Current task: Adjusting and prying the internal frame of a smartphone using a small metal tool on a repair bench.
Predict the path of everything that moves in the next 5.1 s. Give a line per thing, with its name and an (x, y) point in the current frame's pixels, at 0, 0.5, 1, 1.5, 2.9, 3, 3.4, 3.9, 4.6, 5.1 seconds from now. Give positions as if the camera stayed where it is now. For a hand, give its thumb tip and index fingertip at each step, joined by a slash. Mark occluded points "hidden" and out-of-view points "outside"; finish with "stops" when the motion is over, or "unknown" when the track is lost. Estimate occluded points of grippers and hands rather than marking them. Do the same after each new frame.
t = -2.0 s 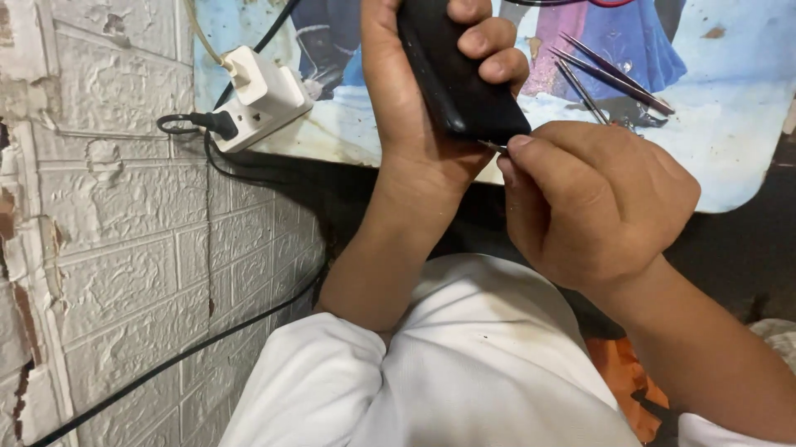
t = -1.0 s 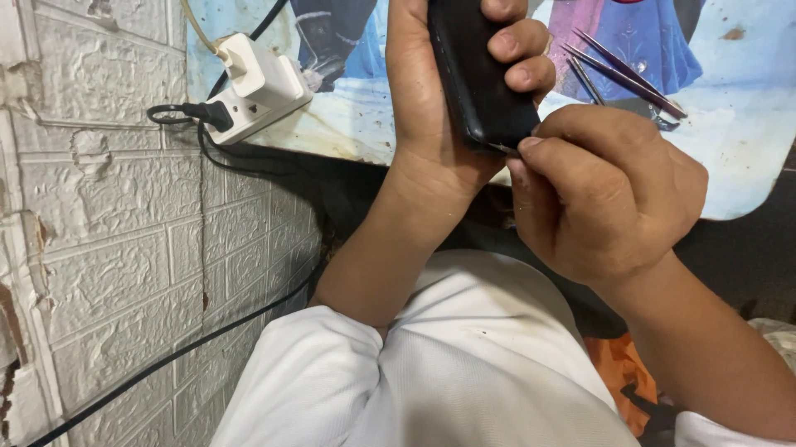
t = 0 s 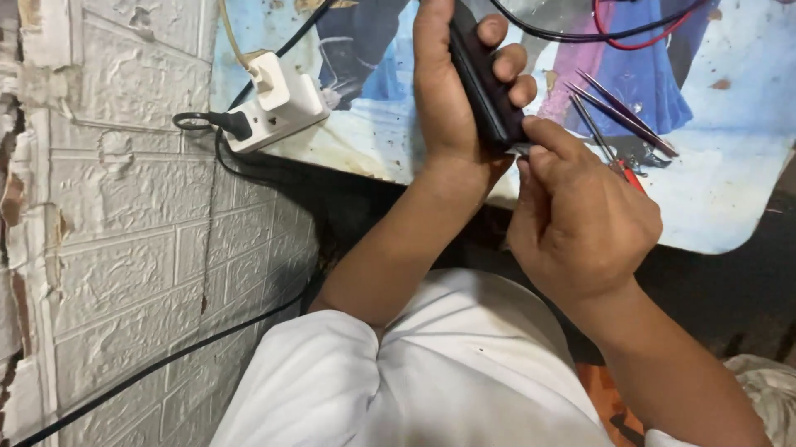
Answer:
small metal pry tool: (519, 151) (535, 149) (537, 156) (531, 150) (524, 155) (520, 150) (526, 142) (533, 132) (520, 128) (519, 127)
left hand: outside/(482, 32) outside/(472, 26) outside/(486, 21) outside/(488, 32) (447, 1)/(485, 33) (443, 0)/(481, 33) (449, 7)/(476, 33) (429, 8)/(439, 21) (454, 2)/(473, 16) (444, 12)/(463, 19)
right hand: (545, 157)/(541, 162) (545, 154)/(560, 154) (561, 160)/(570, 169) (541, 156)/(547, 161) (533, 157)/(535, 128) (531, 153)/(531, 124) (559, 157)/(537, 111) (543, 137)/(542, 105) (545, 142)/(534, 105) (557, 144)/(538, 96)

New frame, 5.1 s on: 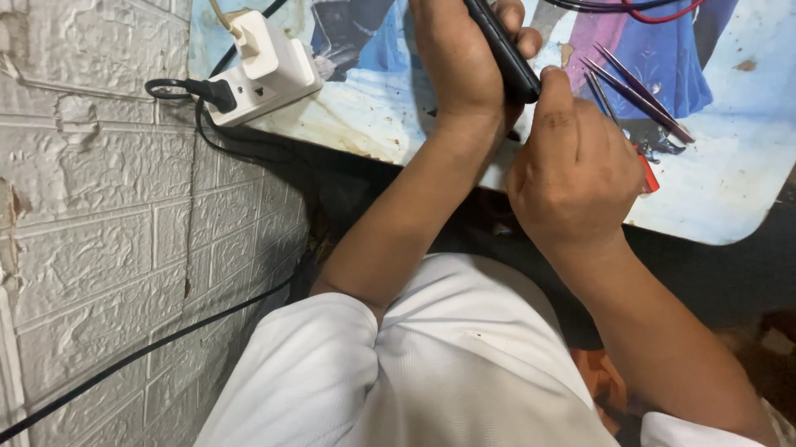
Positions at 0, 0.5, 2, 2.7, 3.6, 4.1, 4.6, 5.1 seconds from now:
black smartphone: (495, 35) (472, 40) (506, 56) (486, 51) (494, 2) (501, 22) (492, 62) (504, 63)
small metal pry tool: (532, 105) (531, 104) (549, 124) (547, 115) hidden hidden (538, 113) (536, 118)
left hand: outside outside outside outside (513, 34)/outside (534, 76)/outside (525, 104)/(502, 37) (533, 107)/(503, 40)
right hand: (572, 125)/(555, 71) (540, 112)/(539, 73) (559, 136)/(558, 129) (555, 120)/(556, 129) (612, 35)/(611, 22) (599, 66)/(573, 45) (543, 115)/(546, 109) (543, 121)/(541, 118)

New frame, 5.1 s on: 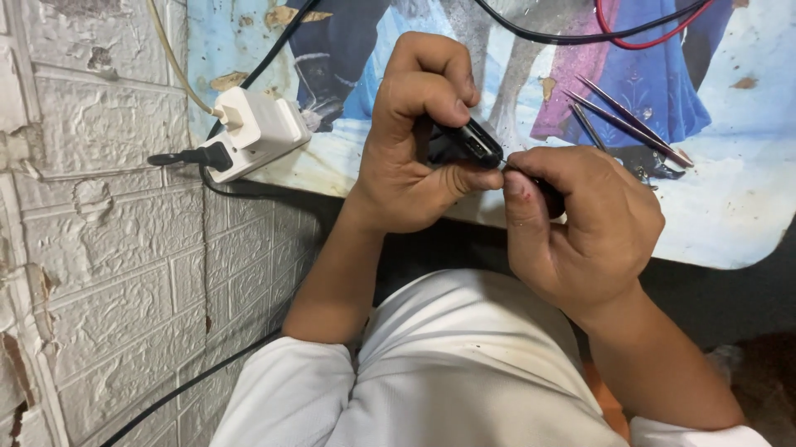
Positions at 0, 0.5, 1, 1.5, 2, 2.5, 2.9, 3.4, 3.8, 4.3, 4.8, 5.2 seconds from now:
black smartphone: (463, 138) (450, 147) (433, 154) (437, 162) (451, 152) (450, 154) (440, 160) (458, 175) (467, 178) (471, 184) stops
small metal pry tool: (512, 168) (508, 193) hidden hidden hidden hidden hidden (516, 215) (520, 219) (514, 221) (511, 220) (507, 219)
left hand: (495, 178)/(460, 115) (491, 180)/(429, 125) (488, 212)/(451, 123) (504, 183)/(444, 140) (526, 171)/(444, 87) (523, 170)/(446, 117) (506, 238)/(455, 104) (523, 189)/(489, 130) (530, 185)/(499, 135) (531, 187)/(501, 141) (530, 192)/(501, 147) (529, 190)/(501, 149)
right hand: (518, 173)/(519, 166) (494, 196)/(505, 173) (484, 194)/(476, 200) (482, 189)/(488, 205) (488, 184)/(514, 229) (499, 180)/(516, 230) (533, 210)/(543, 202) (523, 222)/(528, 213) (529, 225)/(541, 226) (525, 229)/(533, 226) (523, 228)/(531, 223) (522, 229)/(527, 227)

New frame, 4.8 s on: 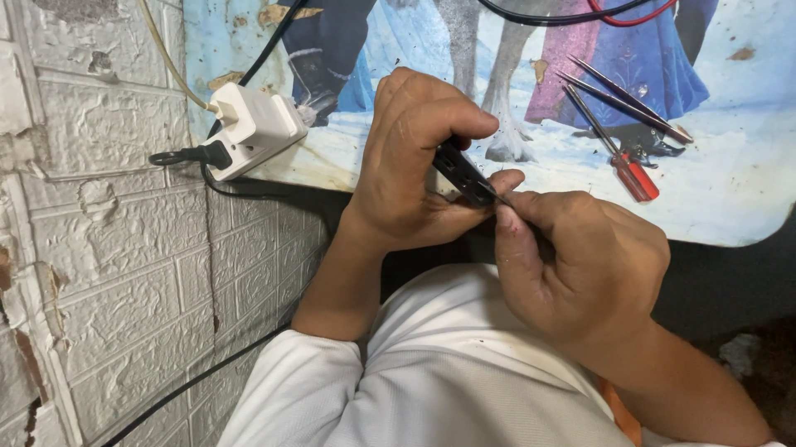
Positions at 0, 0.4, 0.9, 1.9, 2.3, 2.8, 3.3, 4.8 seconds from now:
black smartphone: (456, 166) (458, 166) (461, 169) (471, 167) (478, 163) (432, 132) (453, 127) (412, 133)
small metal pry tool: (502, 201) (499, 201) hidden hidden hidden (482, 161) hidden (506, 156)
left hand: (519, 170)/(485, 124) (517, 168)/(486, 127) (508, 153)/(485, 123) (513, 154)/(501, 120) (520, 195)/(486, 111) (372, 118)/(443, 47) (407, 71)/outside (347, 66)/(353, 6)
right hand: (515, 209)/(523, 204) (514, 210)/(519, 208) (503, 213)/(510, 220) (506, 193)/(516, 213) (515, 187)/(526, 193) (491, 166)/(493, 172) (518, 167)/(516, 188) (522, 173)/(510, 150)

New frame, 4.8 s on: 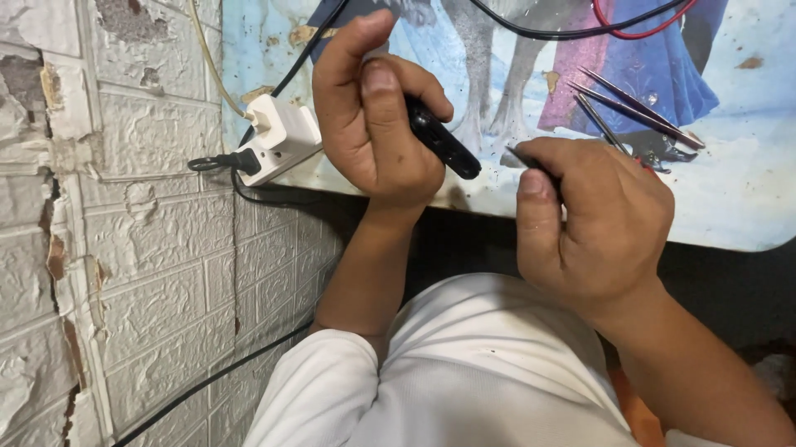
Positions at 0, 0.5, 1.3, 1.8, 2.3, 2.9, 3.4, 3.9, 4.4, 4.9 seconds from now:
black smartphone: (434, 134) (440, 137) (464, 134) (479, 134) (459, 143) (466, 164) (474, 172) (468, 140) stops
small metal pry tool: (522, 158) (482, 158) (494, 146) (501, 139) (545, 176) hidden hidden (488, 215) (486, 199) (487, 194)
left hand: (375, 73)/(382, 20) (384, 80)/(384, 22) (424, 77)/(372, 1) (440, 95)/(402, 34) (407, 94)/(349, 32) (427, 178)/(416, 129) (457, 117)/(467, 95) (441, 75)/(445, 65) (442, 72)/(468, 91) (454, 77)/(457, 80)
right hand: (538, 173)/(526, 152) (491, 163)/(488, 153) (498, 155)/(505, 158) (516, 156)/(521, 153) (519, 184)/(543, 156) (488, 211)/(514, 188) (476, 263)/(520, 229) (507, 220)/(511, 222) (505, 207)/(506, 209) (512, 202)/(514, 208)

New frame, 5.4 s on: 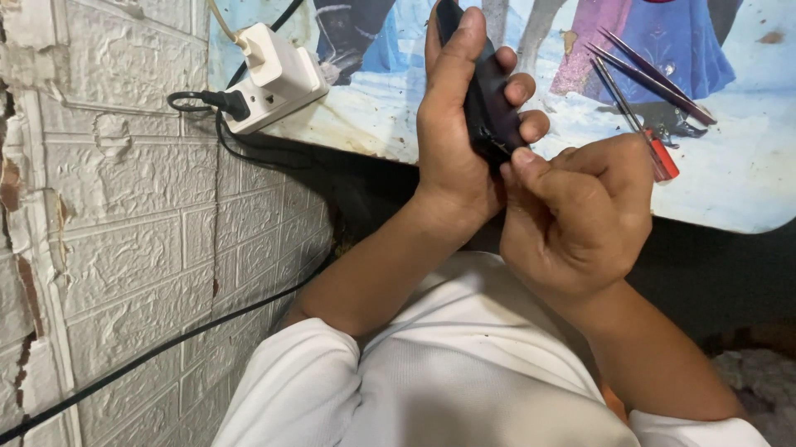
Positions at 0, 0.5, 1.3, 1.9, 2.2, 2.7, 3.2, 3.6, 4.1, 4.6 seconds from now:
black smartphone: (486, 89) (494, 87) (504, 79) (500, 79) (494, 75) (490, 79) (490, 69) (488, 66) (483, 65) (466, 70)
small metal pry tool: (504, 149) (519, 151) (528, 151) (524, 143) (519, 143) (511, 156) (538, 139) (543, 134) (565, 132) (526, 152)
left hand: (471, 23)/(473, 30) (470, 26)/outside (488, 4)/(487, 5) (487, 14)/outside (475, 9)/outside (463, 16)/(475, 3) (447, 26)/outside (454, 19)/outside (455, 2)/outside outside
right hand: (521, 157)/(529, 169) (530, 154)/(542, 168) (552, 152)/(554, 166) (545, 150)/(546, 158) (537, 147)/(538, 154) (525, 156)/(529, 172) (535, 145)/(550, 153) (545, 135)/(562, 143) (520, 153)/(566, 107) (534, 154)/(540, 157)

